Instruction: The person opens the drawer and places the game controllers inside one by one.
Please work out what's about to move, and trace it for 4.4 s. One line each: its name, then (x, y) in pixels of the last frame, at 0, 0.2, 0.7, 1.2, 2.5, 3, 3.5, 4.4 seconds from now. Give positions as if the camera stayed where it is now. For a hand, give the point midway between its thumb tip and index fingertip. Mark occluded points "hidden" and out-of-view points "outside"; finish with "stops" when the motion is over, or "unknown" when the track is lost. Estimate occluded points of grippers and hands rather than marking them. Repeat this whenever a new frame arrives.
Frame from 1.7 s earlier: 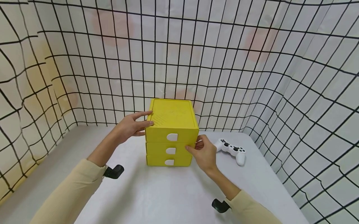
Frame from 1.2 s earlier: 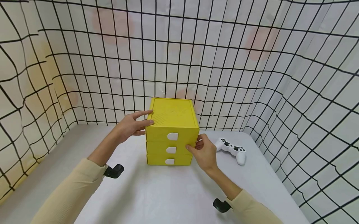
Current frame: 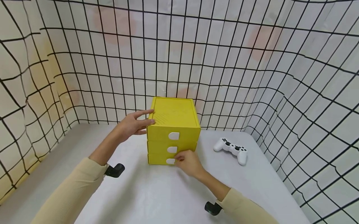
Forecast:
yellow bottom drawer with white tab: (170, 160) (170, 160) (170, 160) (170, 165) (170, 180) stops
right hand: (178, 161) (176, 160) (176, 160) (177, 168) (178, 185) (203, 153) (228, 142) (239, 147)

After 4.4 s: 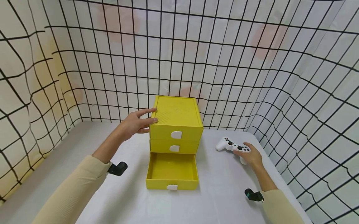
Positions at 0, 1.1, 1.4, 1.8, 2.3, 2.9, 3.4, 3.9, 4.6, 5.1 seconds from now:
white game controller: (234, 147) (234, 147) (232, 146) (224, 149) (213, 155) (200, 159) (185, 159) (175, 161) (172, 166) (171, 166)
right hand: (241, 146) (240, 148) (238, 148) (231, 151) (219, 156) (207, 161) (192, 161) (182, 164) (180, 168) (180, 169)

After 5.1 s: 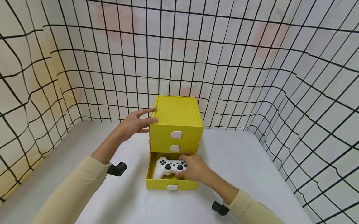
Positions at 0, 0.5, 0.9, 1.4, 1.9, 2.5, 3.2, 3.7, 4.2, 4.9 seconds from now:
yellow bottom drawer with white tab: (172, 180) (172, 180) (172, 180) (172, 180) (172, 181) (172, 172) (172, 163) (172, 160) stops
right hand: (180, 169) (180, 170) (184, 166) (194, 177) (194, 174) (195, 163) (194, 155) stops

